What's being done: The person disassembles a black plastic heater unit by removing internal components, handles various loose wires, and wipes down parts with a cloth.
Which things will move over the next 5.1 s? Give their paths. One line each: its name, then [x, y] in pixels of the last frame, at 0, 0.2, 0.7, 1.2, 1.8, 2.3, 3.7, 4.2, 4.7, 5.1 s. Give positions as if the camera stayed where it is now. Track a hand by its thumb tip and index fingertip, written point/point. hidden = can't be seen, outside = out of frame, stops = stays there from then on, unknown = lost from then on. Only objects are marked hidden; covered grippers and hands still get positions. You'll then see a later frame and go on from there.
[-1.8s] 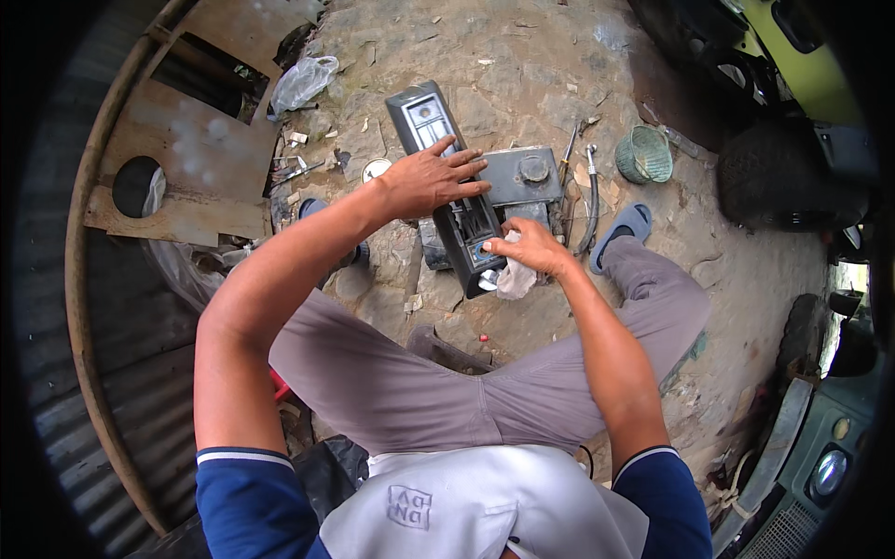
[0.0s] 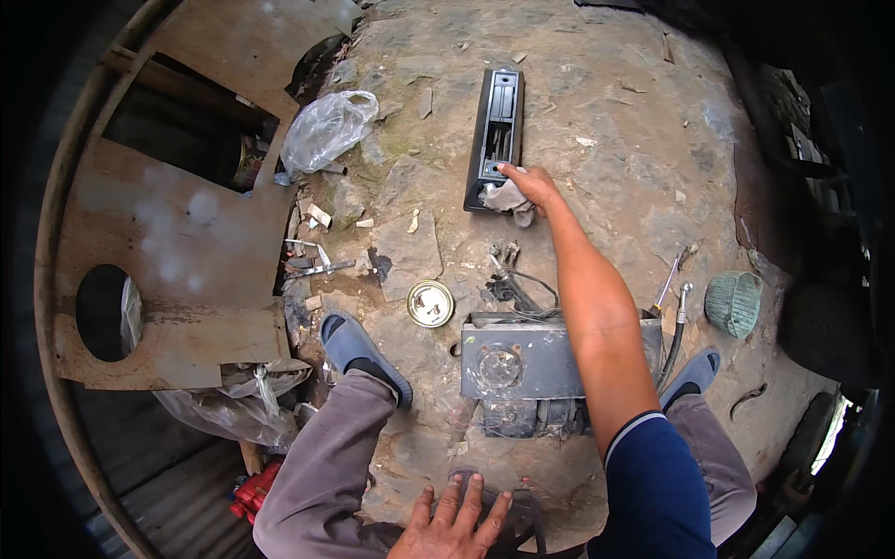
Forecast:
grey wiping cloth: [506, 198] [506, 195] [521, 199] [607, 379] [513, 434] [552, 444] hidden hidden hidden hidden
black plastic heater unit: [538, 366] [538, 366] [538, 366] [538, 366] [538, 366] [538, 366] [538, 366] [538, 366] [538, 366] [562, 364]
left hand: [485, 541]/[500, 496] [486, 541]/[500, 496] [479, 540]/[493, 495] [512, 514]/[506, 466] [492, 389]/[501, 392] [557, 432]/[569, 432] [467, 409]/[463, 410] [436, 358]/[429, 360] [454, 312]/[444, 326] [465, 303]/[457, 318]
right hand: [500, 166]/[510, 180] [498, 164]/[510, 179] [511, 168]/[527, 178] [627, 342]/[609, 342] [508, 493]/[527, 451] [559, 435]/[550, 422] [692, 366]/[697, 353] [678, 372]/[685, 351] [673, 354]/[682, 343] [658, 301]/[633, 308]

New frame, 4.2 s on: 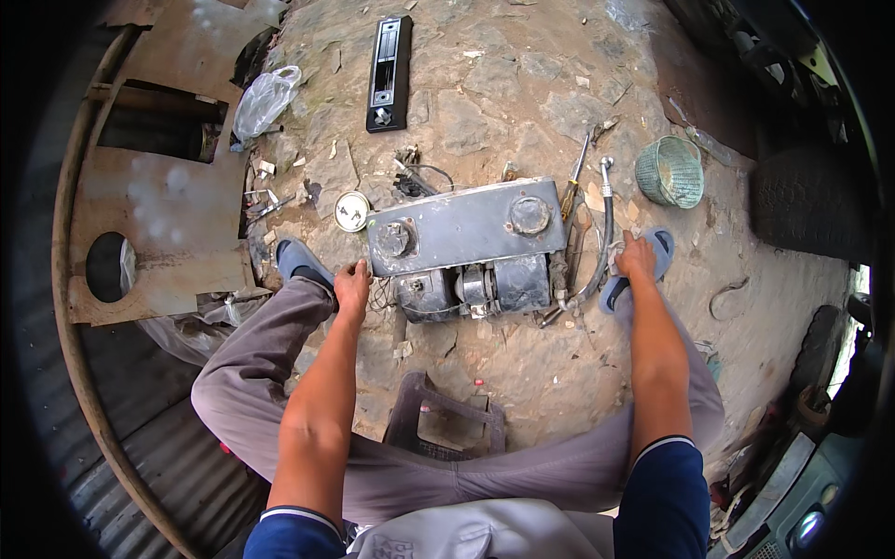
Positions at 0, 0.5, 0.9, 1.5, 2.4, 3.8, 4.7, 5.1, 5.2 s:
black plastic heater unit: [468, 240] [468, 240] [470, 242] [472, 258] [466, 272] stops
yellow foam piece: hidden hidden hidden [553, 211] [553, 211] [549, 229] [617, 261] [579, 286] [579, 286]
left hand: [363, 259]/[362, 266] [365, 211]/[372, 234] [378, 206]/[385, 228] [372, 232]/[377, 250] [363, 238]/[368, 248] stops
right hand: [624, 254]/[628, 233] [609, 233]/[620, 222] [555, 167]/[545, 187] [573, 204]/[561, 207] [583, 219]/[582, 225] [547, 232]/[563, 224] [621, 248]/[626, 262] [571, 168]/[576, 168] [507, 175]/[512, 170]

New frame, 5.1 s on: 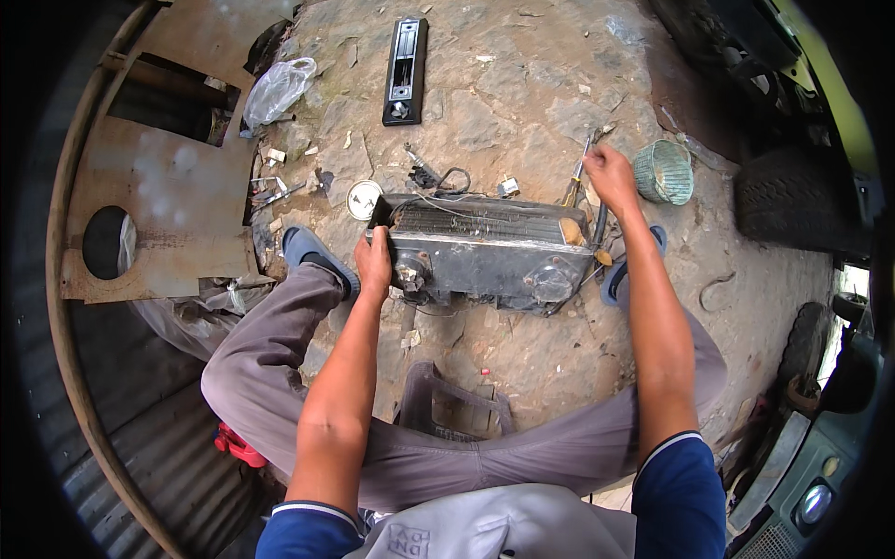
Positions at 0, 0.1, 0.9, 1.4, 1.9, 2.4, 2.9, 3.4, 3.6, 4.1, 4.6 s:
thin wire with small switch: [508, 187] [508, 187] [514, 187] [517, 187] [521, 179] [521, 191] [528, 189] [528, 178] [515, 161] [482, 179] [490, 193]
right hand: [585, 163]/[588, 164] [531, 165]/[534, 161] [476, 177]/[489, 163] [568, 164]/[570, 170] [568, 175]/[559, 180] [616, 176]/[617, 177] [544, 212]/[545, 205] [541, 202]/[544, 198] [534, 197]/[535, 194] [503, 206]/[509, 201] [536, 227]/[538, 217]

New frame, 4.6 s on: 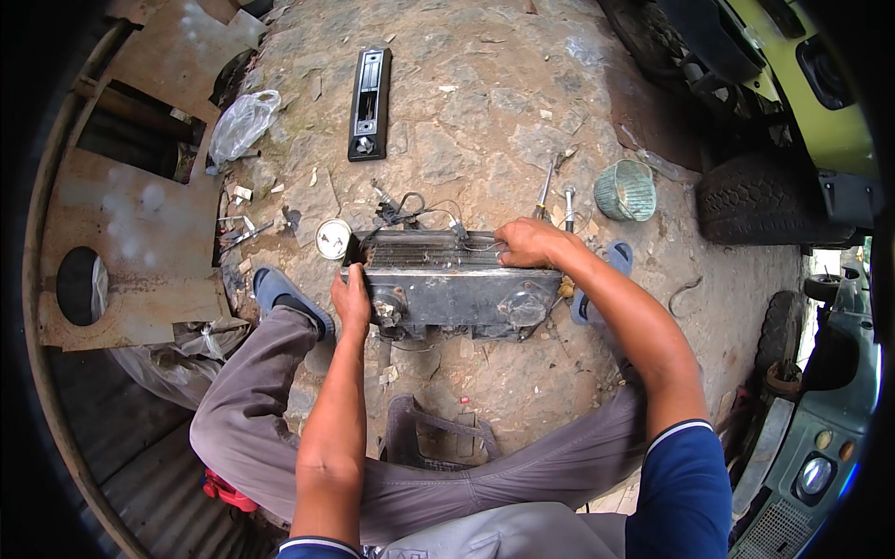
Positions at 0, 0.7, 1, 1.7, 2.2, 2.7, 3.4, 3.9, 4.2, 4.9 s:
black plastic heater unit: [456, 285] [458, 285] [458, 285] [458, 284] [462, 282] [456, 272] [459, 276] [453, 261] [460, 263] [460, 263]
thin wire with small switch: [459, 231] [467, 232] [466, 232] [473, 229] [464, 202] stops
left hand: [356, 264]/[359, 268] [357, 264]/[359, 269] [355, 264]/[357, 268] [354, 264]/[355, 271] [356, 253]/[357, 264] [357, 234]/[353, 251] [365, 227]/[363, 251] [376, 266]/[357, 257] [377, 300]/[365, 272] [403, 340]/[397, 301]
right hand: [504, 260]/[506, 248] [514, 250]/[513, 246] [515, 248]/[511, 246] [506, 254]/[508, 247] [563, 197]/[569, 188] [555, 242]/[530, 249] [555, 245]/[535, 249] [541, 258]/[535, 269] [547, 262]/[549, 267] [559, 246]/[559, 251]

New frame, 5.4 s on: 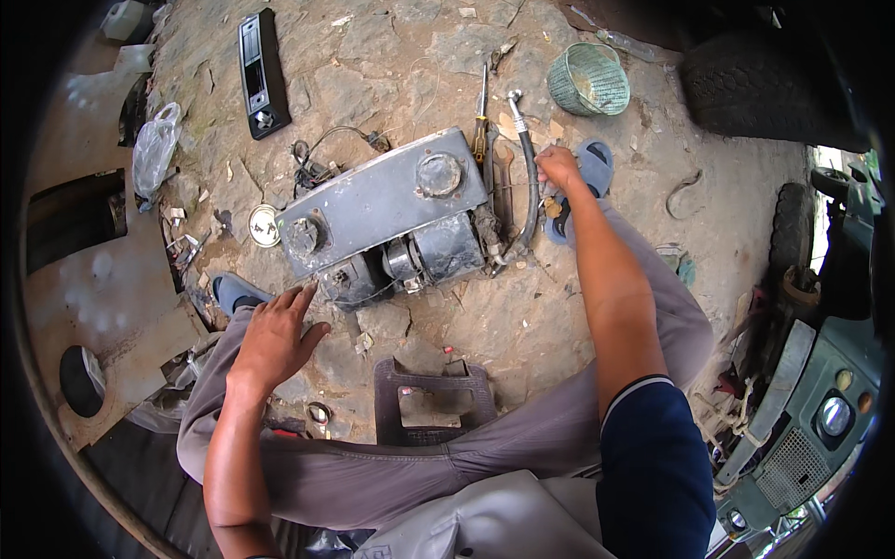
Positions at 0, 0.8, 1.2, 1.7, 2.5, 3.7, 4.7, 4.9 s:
grey wiping cloth: hidden hidden hidden hidden [558, 159] [638, 71] [585, 78] [585, 78]
black plastic heater unit: [387, 218] [382, 217] [387, 217] [383, 216] [373, 210] [374, 206] [348, 223] [372, 209]
left hand: [322, 328]/[311, 284] [284, 276]/[268, 267] [287, 233]/[291, 238] [287, 229]/[307, 228] [268, 219]/[282, 227] [270, 228]/[282, 241] [258, 246]/[265, 246] [269, 232]/[277, 236]
right hand: [537, 159]/[538, 162] [491, 162]/[495, 171] [492, 157]/[487, 166] [485, 155]/[470, 168] [542, 176]/[545, 178] [677, 77]/[681, 92] [611, 79]/[613, 87] [568, 167]/[567, 173]

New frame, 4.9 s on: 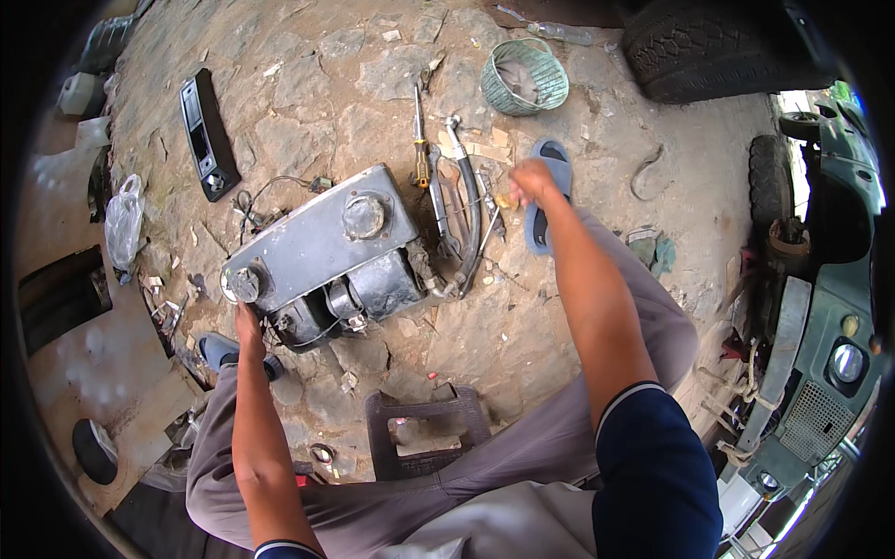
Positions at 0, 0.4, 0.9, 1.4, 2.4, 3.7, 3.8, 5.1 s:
black plastic heater unit: [330, 254] [326, 258] [327, 257] [325, 260] [315, 265] stops
small metal wrench: [456, 200] [456, 200] [456, 200] [436, 217] [404, 284] [387, 253] [387, 250] [376, 272]
left hand: [237, 297]/[247, 298] [235, 300]/[243, 300] [237, 298]/[249, 304] [239, 295]/[249, 303] [336, 298]/[322, 281] [379, 240]/[338, 212] [379, 241]/[339, 213] unknown
right hand: [509, 172]/[510, 178] [481, 247]/[484, 251] [448, 245]/[449, 247] [446, 231]/[455, 231] [400, 249]/[404, 256] [399, 242]/[406, 255] [401, 241]/[408, 253] [392, 251]/[391, 266]

